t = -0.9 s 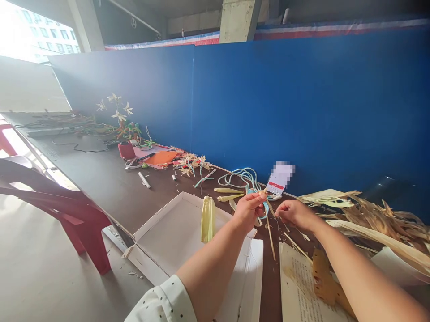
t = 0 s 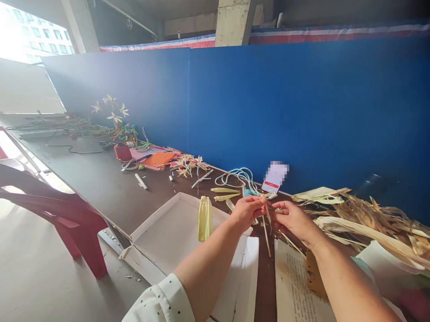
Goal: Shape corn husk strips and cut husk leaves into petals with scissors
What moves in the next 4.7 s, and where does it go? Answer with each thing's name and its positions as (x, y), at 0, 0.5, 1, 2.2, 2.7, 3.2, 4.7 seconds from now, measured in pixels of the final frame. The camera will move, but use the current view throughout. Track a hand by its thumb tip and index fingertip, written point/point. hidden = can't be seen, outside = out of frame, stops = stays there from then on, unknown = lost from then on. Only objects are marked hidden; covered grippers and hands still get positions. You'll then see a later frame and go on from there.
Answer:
small corn husk flower: (266, 205) (259, 198) (260, 199) (261, 197) (261, 198) (261, 198) (264, 203)
left hand: (267, 199)/(267, 202) (259, 191)/(259, 195) (261, 193)/(261, 197) (263, 193)/(262, 198) (263, 193)/(263, 198) (263, 193)/(263, 198) (265, 198)/(264, 201)
right hand: (268, 213)/(271, 207) (273, 204)/(275, 208) (288, 224)/(288, 225) (291, 218)/(290, 217) (295, 230)/(293, 229) (289, 212)/(286, 214) (281, 207)/(280, 208)

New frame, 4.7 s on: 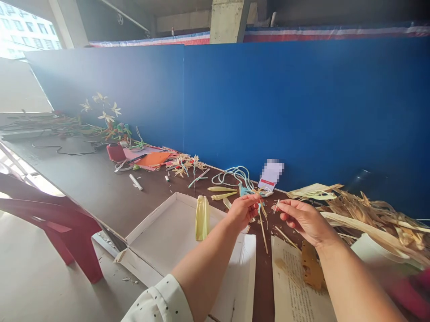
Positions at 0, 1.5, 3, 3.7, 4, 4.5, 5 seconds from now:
small corn husk flower: (260, 201) (273, 209) (269, 207) (270, 208) (270, 208) (272, 209) (275, 210)
thin corn husk strip: (276, 207) (277, 212) (274, 219) hidden hidden hidden hidden
left hand: (261, 196)/(260, 199) (272, 208)/(271, 210) (270, 205)/(270, 206) (271, 205)/(271, 207) (272, 206)/(272, 209) (272, 207)/(273, 209) (276, 210)/(276, 212)
right hand: (277, 204)/(276, 205) (281, 217)/(281, 211) (277, 220)/(277, 218) (275, 220)/(277, 222) stops

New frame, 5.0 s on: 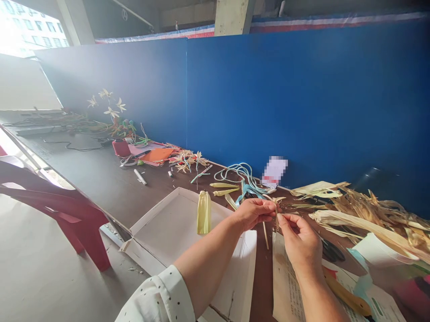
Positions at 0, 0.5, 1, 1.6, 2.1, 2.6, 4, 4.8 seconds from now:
left hand: (278, 205)/(278, 208) (280, 209)/(279, 209) (282, 209)/(280, 210) (285, 213)/(281, 211) (282, 213)/(283, 212) (283, 213)/(283, 211) (280, 206)/(281, 208) (278, 204)/(278, 207)

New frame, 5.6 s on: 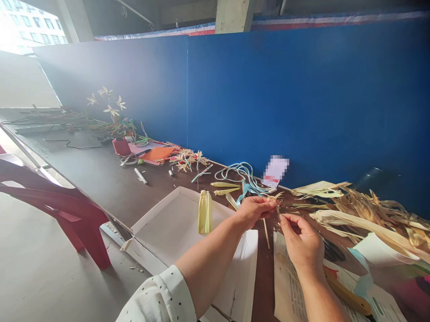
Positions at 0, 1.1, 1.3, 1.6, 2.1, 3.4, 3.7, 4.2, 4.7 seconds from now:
left hand: (279, 202)/(279, 205) (280, 204)/(281, 207) (280, 205)/(280, 207) (281, 206)/(280, 210) (280, 205)/(281, 210) (286, 209)/(282, 211) stops

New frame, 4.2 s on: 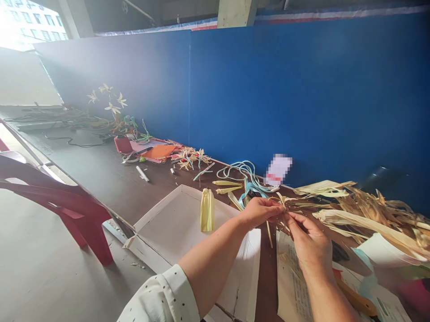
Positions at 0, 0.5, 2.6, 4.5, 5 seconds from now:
yellow hot glue gun: (356, 299) (356, 299) (329, 261) (330, 241) (330, 241)
left hand: (290, 207)/(288, 210) (291, 209)/(288, 210) (293, 211)/(289, 214) stops
right hand: (286, 214)/(287, 212) (285, 214)/(287, 213) (342, 270)/(330, 252) (321, 250)/(319, 250) (321, 251)/(314, 249)

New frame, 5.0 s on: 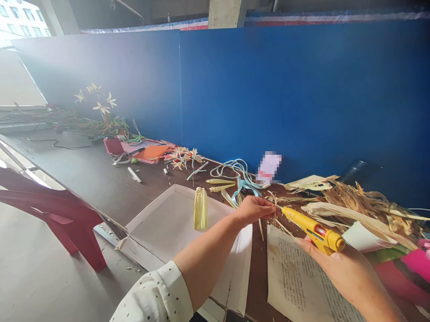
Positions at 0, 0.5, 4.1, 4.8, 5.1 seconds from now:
yellow hot glue gun: (314, 231) (316, 231) (317, 264) hidden hidden
right hand: (306, 240)/(301, 239) (307, 238)/(303, 237) (300, 212)/(296, 210) (284, 235)/(284, 240) (284, 208)/(281, 206)

